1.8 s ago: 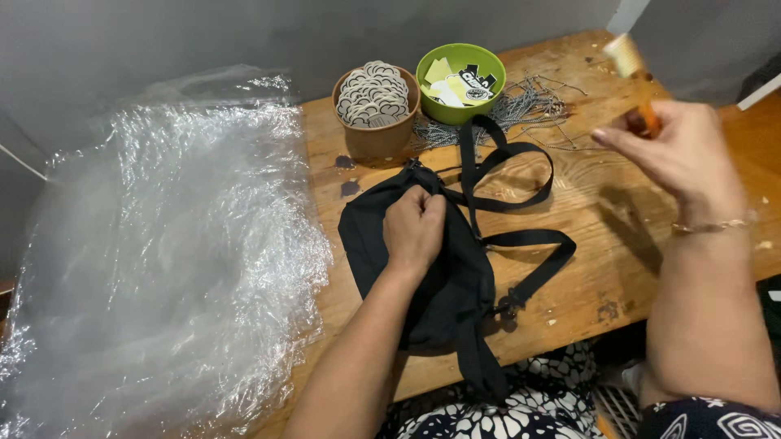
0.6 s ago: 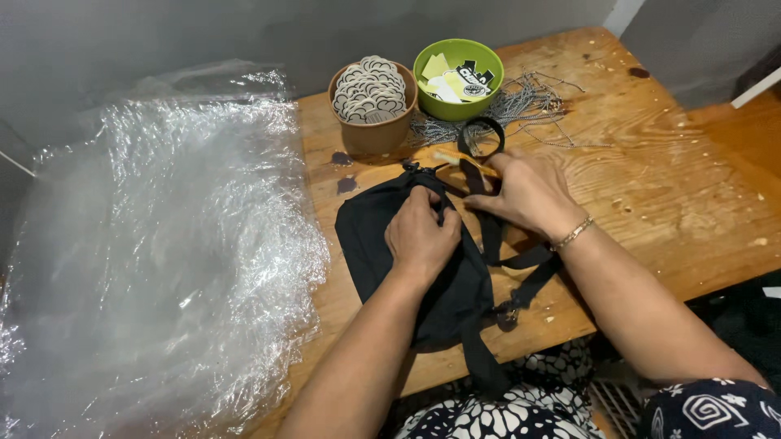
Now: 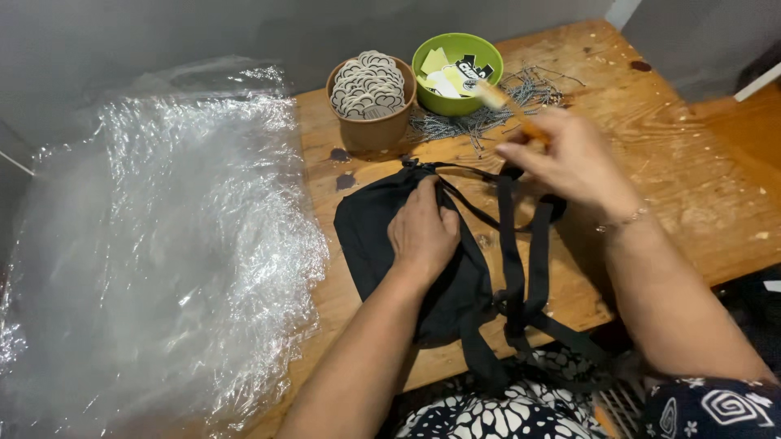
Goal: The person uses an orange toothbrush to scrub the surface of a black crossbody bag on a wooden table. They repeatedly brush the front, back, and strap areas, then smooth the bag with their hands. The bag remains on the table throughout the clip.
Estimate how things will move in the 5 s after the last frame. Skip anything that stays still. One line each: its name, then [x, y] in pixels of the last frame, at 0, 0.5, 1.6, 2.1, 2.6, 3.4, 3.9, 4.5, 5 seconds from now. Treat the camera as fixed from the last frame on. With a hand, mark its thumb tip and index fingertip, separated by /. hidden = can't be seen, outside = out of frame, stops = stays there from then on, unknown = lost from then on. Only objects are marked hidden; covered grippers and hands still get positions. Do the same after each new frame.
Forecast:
black crossbody bag: [417, 260] [418, 258] [422, 263] [427, 268] [446, 230] [462, 229] [450, 254] [456, 257] [457, 285]
orange toothbrush: [530, 126] [522, 145] [493, 207] [421, 161] [482, 86] [573, 136] [548, 184] [470, 167] [450, 186]
left hand: [443, 212]/[435, 180] [438, 193]/[428, 186] [401, 179]/[386, 177] [392, 209]/[383, 197] [414, 181]/[373, 164] [478, 235]/[488, 242] [470, 317]/[478, 281] [449, 234]/[421, 205] [457, 245]/[458, 223]
right hand: [502, 155]/[516, 153] [514, 171]/[524, 148] [502, 220]/[501, 203] [435, 200]/[423, 157] [473, 136]/[475, 126] [565, 182]/[555, 155] [558, 218]/[526, 196] [477, 182]/[473, 180] [453, 219]/[450, 206]

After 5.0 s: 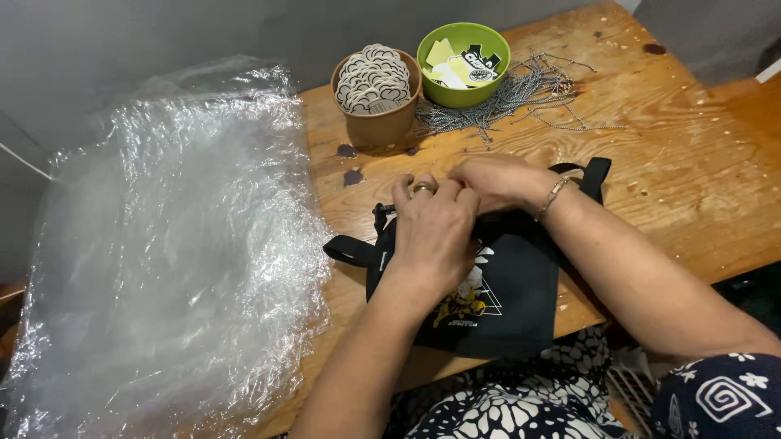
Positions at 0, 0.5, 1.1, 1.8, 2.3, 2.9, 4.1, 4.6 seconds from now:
black crossbody bag: [467, 278] [471, 281] [469, 285] [447, 288] [436, 273] [452, 262] [463, 255] [467, 253]
orange toothbrush: [459, 179] [431, 205] [424, 171] [486, 128] [501, 108] [490, 194] [498, 209] [520, 209]
left hand: [467, 238]/[468, 215] [498, 219]/[501, 231] [508, 225]/[506, 238] [470, 232]/[471, 236] [458, 235]/[443, 197] [453, 223]/[439, 196] [421, 194]/[425, 185] [419, 199]/[425, 175]
right hand: [462, 212]/[459, 199] [472, 223]/[458, 219] [410, 198]/[407, 201] [515, 169]/[499, 159] [502, 134]/[498, 102] [495, 216]/[503, 199] [492, 211]/[507, 209] [515, 212]/[523, 209]

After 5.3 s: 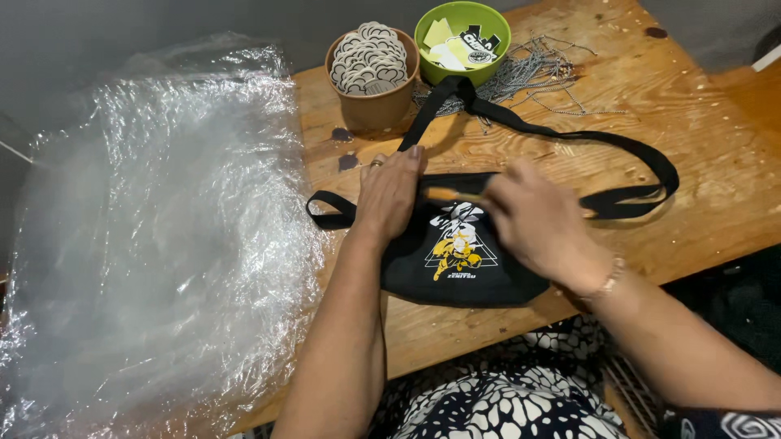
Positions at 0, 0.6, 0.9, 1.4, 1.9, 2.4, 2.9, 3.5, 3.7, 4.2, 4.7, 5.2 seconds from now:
black crossbody bag: [461, 240] [463, 237] [459, 230] [457, 231] [458, 232] [459, 230] [459, 228] stops
orange toothbrush: [491, 201] [501, 195] [479, 194] [466, 210] [478, 217] [484, 221] [467, 225] [453, 249] [488, 196] [485, 203] [489, 212] [502, 209]
left hand: [413, 151]/[426, 155] [423, 152]/[427, 150] [424, 155]/[417, 142] [420, 158]/[415, 158] [435, 160]/[422, 170] [411, 181]/[417, 171] [402, 143]/[415, 165] [397, 144]/[404, 170] [411, 146]/[404, 173] [419, 161]/[402, 175] [404, 174]/[403, 174] [402, 180]/[404, 177]
right hand: [484, 206]/[492, 204] [501, 203]/[504, 199] [483, 205]/[481, 204] [452, 216]/[449, 209] [469, 223]/[468, 216] [486, 226]/[489, 223] [474, 236]/[474, 230] [427, 238]/[430, 238] [487, 201]/[483, 196] [482, 208]/[480, 202] [486, 223]/[483, 213] [499, 219]/[498, 210]

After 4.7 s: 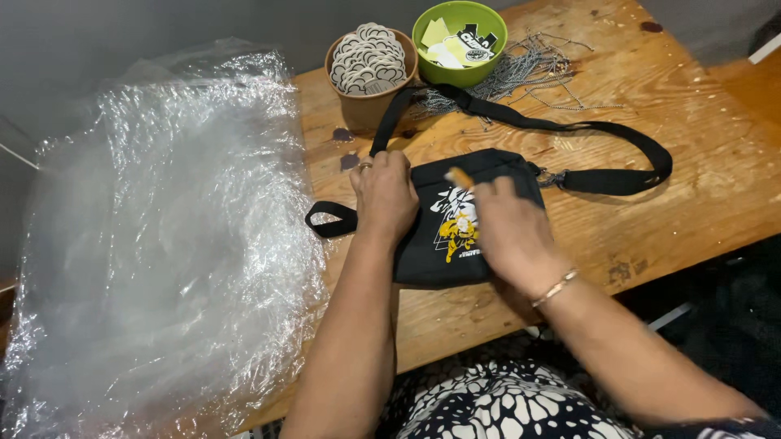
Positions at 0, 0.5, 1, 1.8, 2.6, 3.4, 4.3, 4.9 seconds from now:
orange toothbrush: [491, 209] [504, 206] [519, 208] [492, 254] [510, 205] [545, 144] [550, 201] [552, 216]
left hand: [405, 174]/[404, 174] [404, 179]/[406, 177] [437, 182]/[431, 181] [432, 153]/[446, 161] [419, 147]/[442, 154] [430, 154]/[428, 137] [446, 167]/[441, 150] [457, 176]/[448, 155]
right hand: [487, 220]/[485, 210] [500, 216]/[499, 207] [518, 214]/[520, 210] [488, 258]/[486, 255] [501, 210]/[505, 208] [543, 145]/[551, 143] [550, 204]/[558, 199] [555, 221]/[565, 218]

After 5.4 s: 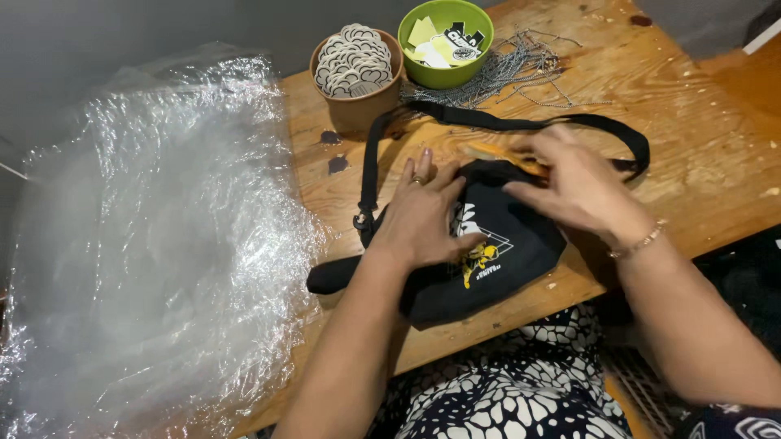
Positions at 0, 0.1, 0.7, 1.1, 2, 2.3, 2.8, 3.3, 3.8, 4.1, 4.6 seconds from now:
black crossbody bag: [466, 243] [469, 245] [471, 270] [470, 271] [469, 271] [470, 273] [472, 274] [473, 263] [474, 265] [476, 265] [485, 274]
orange toothbrush: [525, 162] [503, 169] [485, 133] [442, 130] [449, 126] stops
left hand: [486, 239]/[466, 179] [493, 252]/[475, 191] [461, 226]/[455, 208] [469, 232]/[460, 210] [444, 226]/[459, 213] [441, 231]/[442, 207] [437, 216]/[433, 210] [436, 180]/[428, 143] [443, 166]/[424, 155] [449, 169]/[436, 149] [467, 181]/[447, 136]
right hand: [511, 195]/[513, 153] [493, 199]/[484, 155] [481, 147]/[483, 148] [438, 119]/[444, 111] [548, 140]/[547, 139] [447, 179]/[431, 165] [467, 160]/[466, 149] [460, 162]/[451, 149] [545, 182]/[540, 149] [536, 154]/[560, 142] [517, 81]/[518, 77]

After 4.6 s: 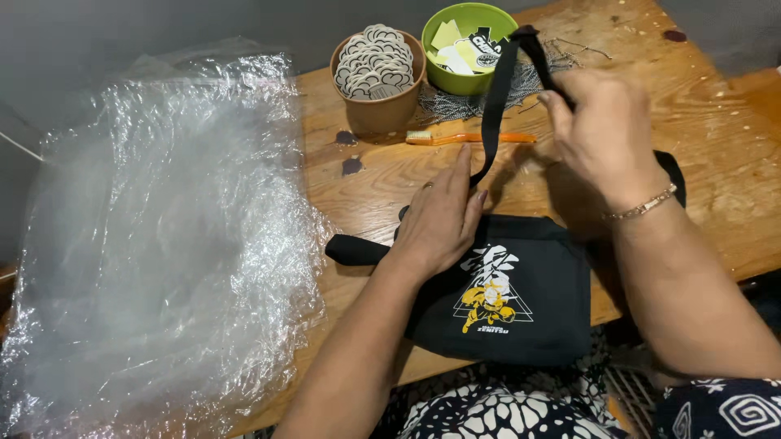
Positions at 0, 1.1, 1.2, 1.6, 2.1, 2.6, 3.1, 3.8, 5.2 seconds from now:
left hand: [484, 194]/[466, 146] [460, 168]/[477, 181] [465, 181]/[476, 187] [477, 180]/[480, 189] [480, 182]/[484, 168] [482, 176]/[476, 182] [483, 178]/[473, 180] [479, 176]/[480, 176] [468, 174]/[461, 170]
right hand: [542, 93]/[545, 90] [464, 159]/[454, 145] [465, 172]/[450, 147] [477, 167]/[472, 155] [499, 169]/[494, 138] [501, 159]/[492, 132] [499, 152]/[501, 138] [487, 152]/[498, 117] [490, 164]/[484, 172]

